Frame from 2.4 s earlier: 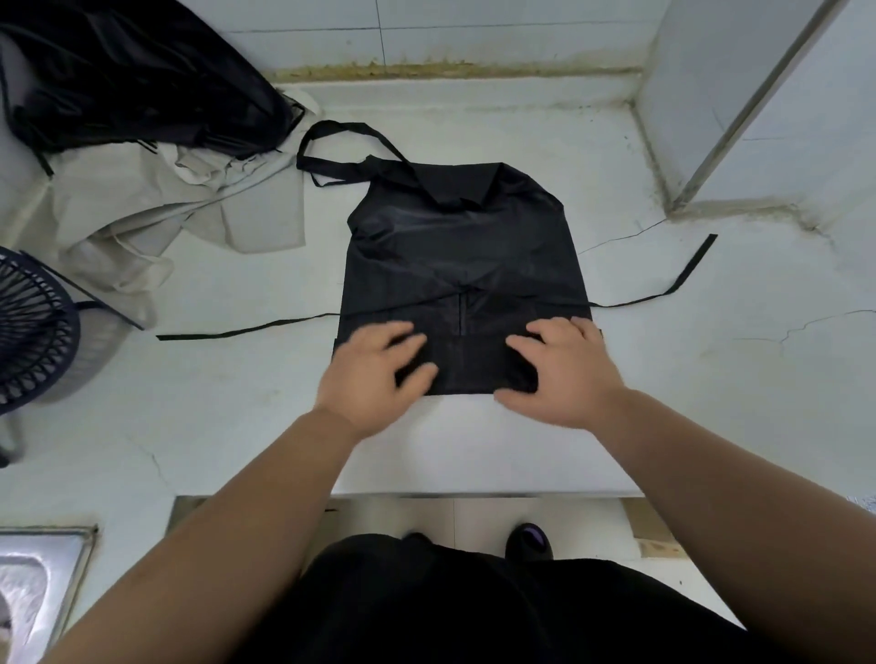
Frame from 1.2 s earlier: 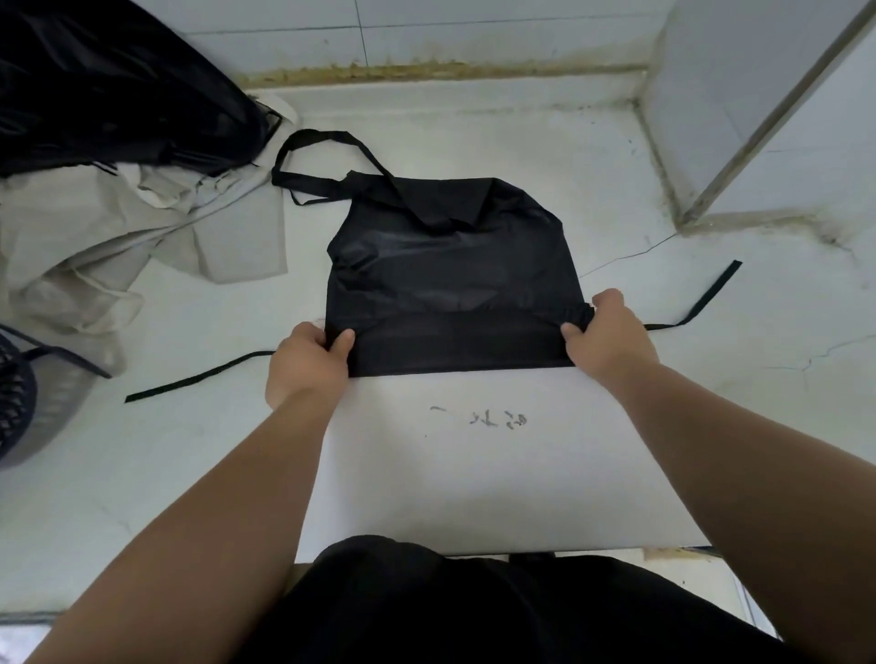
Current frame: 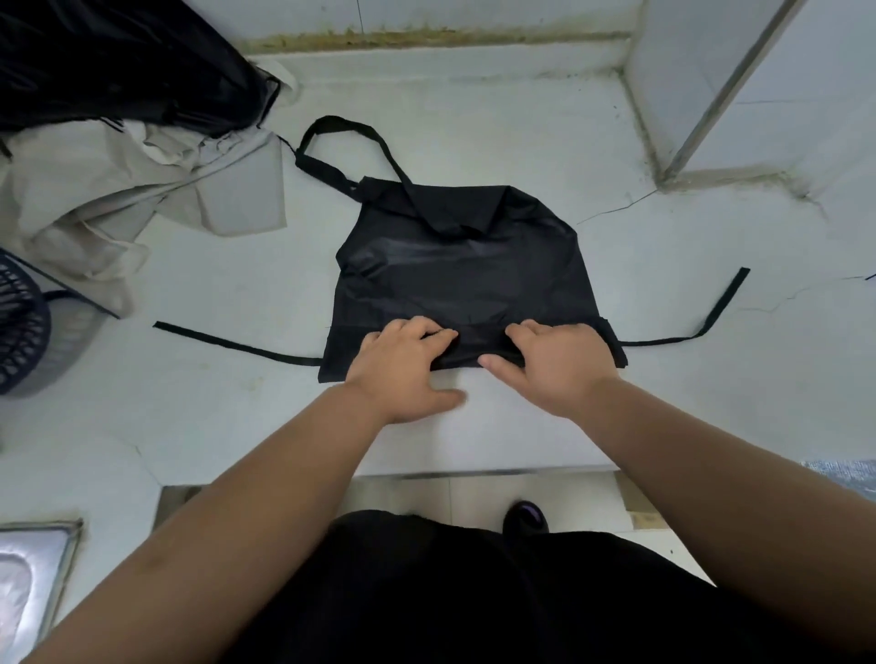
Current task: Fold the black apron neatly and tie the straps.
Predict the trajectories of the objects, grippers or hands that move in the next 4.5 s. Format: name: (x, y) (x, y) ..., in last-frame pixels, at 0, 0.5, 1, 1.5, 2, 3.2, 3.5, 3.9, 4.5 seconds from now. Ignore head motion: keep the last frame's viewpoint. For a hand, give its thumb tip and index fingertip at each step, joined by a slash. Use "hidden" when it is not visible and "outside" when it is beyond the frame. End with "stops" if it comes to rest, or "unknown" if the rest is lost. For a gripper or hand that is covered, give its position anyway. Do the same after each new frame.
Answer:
black apron with gold print: (463, 281) (452, 288) (443, 282) (451, 280) (466, 312) (488, 313) (481, 319) (480, 302) (490, 295)
left hand: (461, 385)/(458, 324) (432, 317)/(428, 312) (416, 298)/(425, 291) (452, 333)/(456, 298) (457, 360)/(447, 325) (420, 236)/(393, 222) (400, 166)/(353, 174) (419, 145)/(400, 118) (452, 252)/(455, 234)
right hand: (481, 355)/(508, 333) (527, 316)/(533, 298) (502, 293)/(524, 302) (472, 334)/(476, 305) (524, 334)/(551, 316) (526, 164)/(544, 129) (529, 170)/(555, 156) (531, 137)/(543, 121) (523, 246)/(517, 225)

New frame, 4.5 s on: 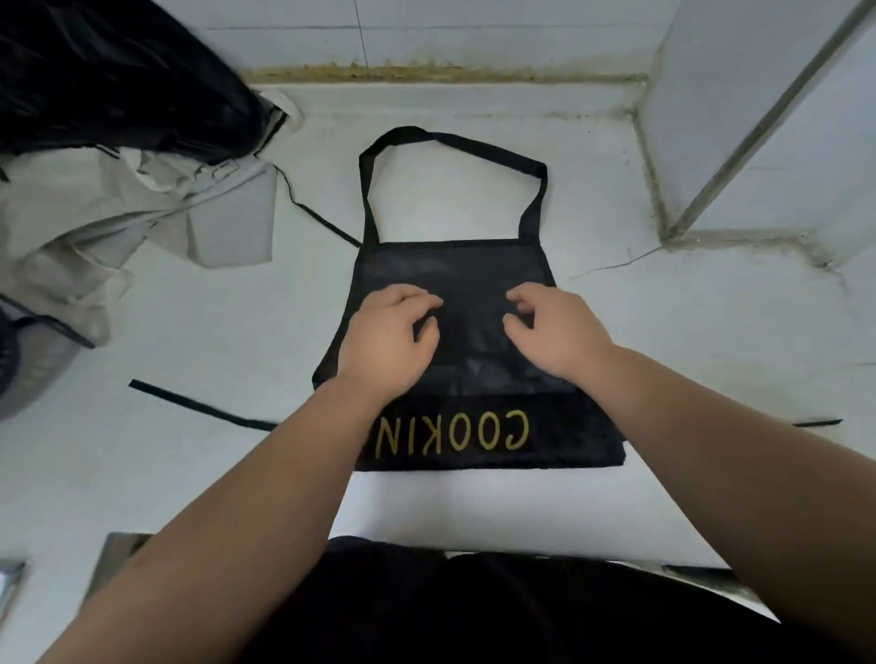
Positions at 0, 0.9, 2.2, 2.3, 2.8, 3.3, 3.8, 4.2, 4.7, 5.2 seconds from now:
black apron with gold print: (468, 359) (454, 352) (454, 322) (456, 319) (458, 332) (458, 343) (450, 339) (454, 327) (447, 336) (449, 335)
left hand: (429, 312)/(436, 291) (413, 416)/(412, 419) (414, 328)/(399, 335) (412, 314)/(400, 295) (448, 381)/(426, 296) (444, 403)/(432, 327) (417, 333)/(408, 346) (441, 344)/(442, 297) (376, 343)/(349, 307) (353, 313)/(321, 345)
right hand: (506, 309)/(504, 283) (486, 412)/(526, 419) (510, 340)/(516, 344) (506, 332)/(501, 294) (461, 378)/(495, 301) (467, 402)/(486, 329) (469, 332)/(512, 350) (465, 335)/(476, 297) (491, 346)/(530, 301) (489, 348)/(528, 303)

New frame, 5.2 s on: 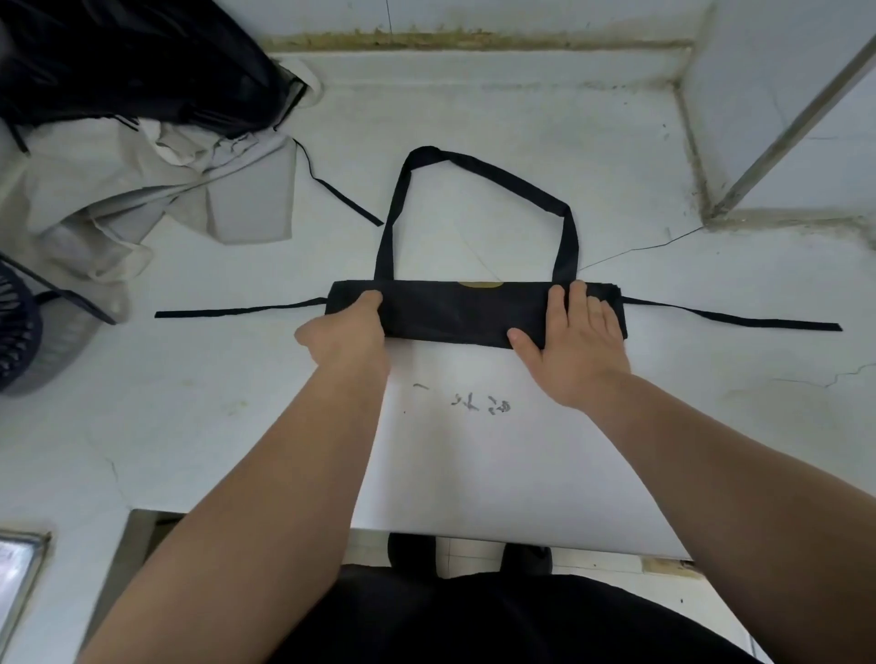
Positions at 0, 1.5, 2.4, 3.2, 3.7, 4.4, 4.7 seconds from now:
left hand: (376, 288)/(343, 320) (425, 326)/(455, 293) (477, 298)/(471, 315) (470, 288)/(475, 303) (479, 286)/(487, 303) (466, 275)/(478, 285) (467, 272)/(479, 277)
right hand: (516, 327)/(558, 282) (532, 319)/(519, 293) (487, 297)/(485, 306) (475, 285)/(478, 305) (472, 270)/(470, 302) (469, 299)/(481, 307) (481, 276)/(468, 249)

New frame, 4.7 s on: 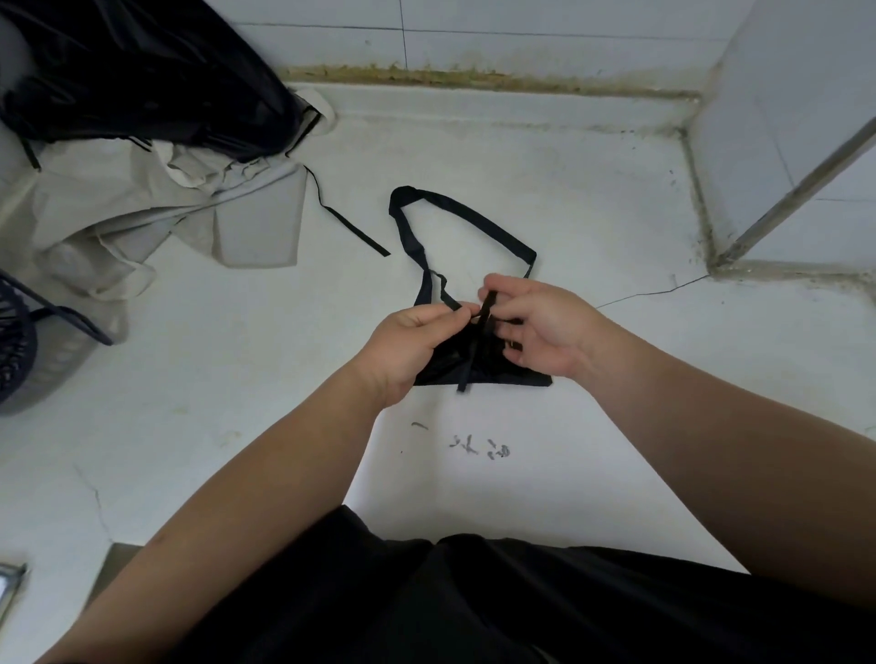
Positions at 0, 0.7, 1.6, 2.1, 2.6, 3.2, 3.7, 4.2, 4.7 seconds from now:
black apron with gold print: (475, 355) (474, 363) (476, 351) (470, 356) (473, 351) (470, 349) (464, 346) (462, 321) (462, 332)
left hand: (471, 313)/(482, 319) (427, 328)/(435, 347) (406, 337)/(421, 346) (447, 351)/(462, 349) (461, 366)/(466, 352) (418, 346)/(423, 346) (394, 339)/(399, 336) (384, 354)/(399, 328) (428, 322)/(398, 322)
right hand: (484, 316)/(473, 291) (493, 325)/(510, 330) (528, 322)/(517, 323) (489, 345)/(485, 340) (485, 338)/(492, 344) (526, 337)/(507, 334) (517, 366)/(502, 306) (523, 320)/(507, 310) (500, 299)/(504, 325)

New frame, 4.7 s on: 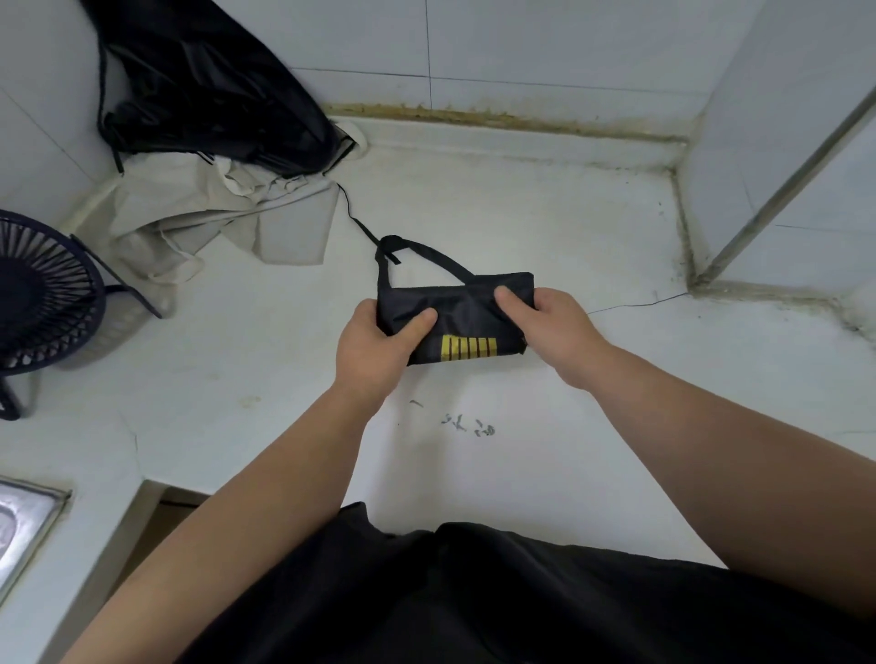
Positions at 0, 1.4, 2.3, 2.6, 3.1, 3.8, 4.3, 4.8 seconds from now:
black apron with gold print: (457, 319) (457, 317) (412, 270) (423, 313) (398, 335) (402, 330) (436, 307) (435, 310)
left hand: (429, 308)/(403, 307) (446, 288)/(409, 293) (389, 254)/(384, 259) (408, 278)/(416, 288) (353, 329)/(336, 309) (402, 319)/(383, 330) (415, 305)/(431, 285) (423, 270)/(435, 260)
right hand: (491, 292)/(494, 316) (473, 294)/(494, 309) (433, 255)/(430, 251) (451, 284)/(447, 296) (423, 305)/(443, 305) (411, 333)/(420, 324) (451, 284)/(468, 261) (442, 267)/(434, 260)

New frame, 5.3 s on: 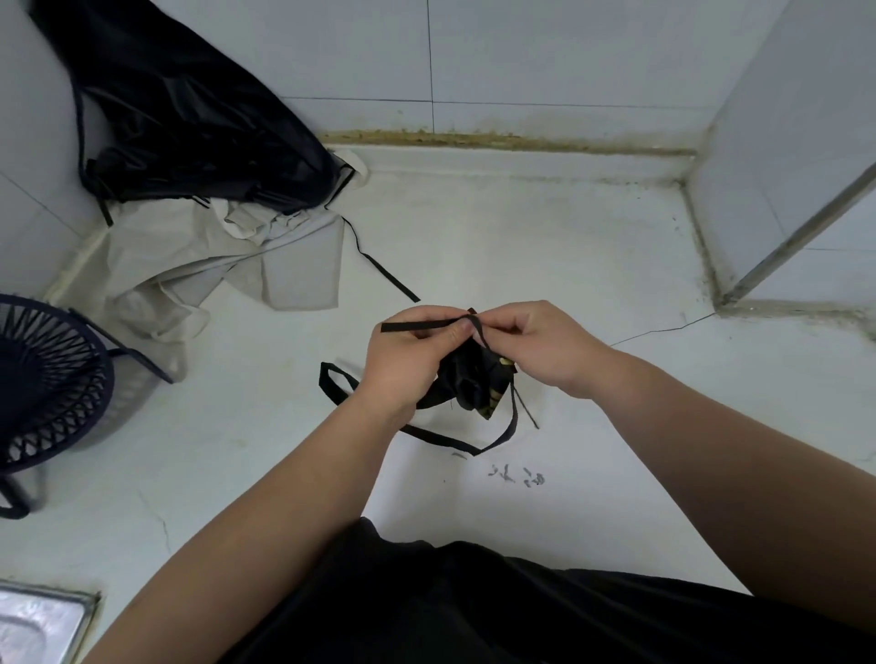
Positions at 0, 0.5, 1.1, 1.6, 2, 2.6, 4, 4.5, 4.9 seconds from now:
black apron with gold print: (475, 374) (479, 383) (474, 395) (470, 398) (467, 395) (471, 362) (472, 385) stops
left hand: (468, 327)/(470, 317) (479, 347)/(482, 339) (476, 357)/(490, 357) (461, 343)/(474, 358) (453, 345)/(465, 345) (413, 340)/(425, 344) (472, 353)/(477, 339) (471, 337)/(476, 349) (473, 356)/(468, 338)
right hand: (466, 323)/(452, 332) (473, 318)/(486, 354) (479, 353)/(478, 366) (483, 354)/(479, 361) (473, 332)/(467, 343) (526, 309)/(519, 325) (470, 307)/(477, 318) (465, 326)/(467, 334) (473, 332)/(470, 348)

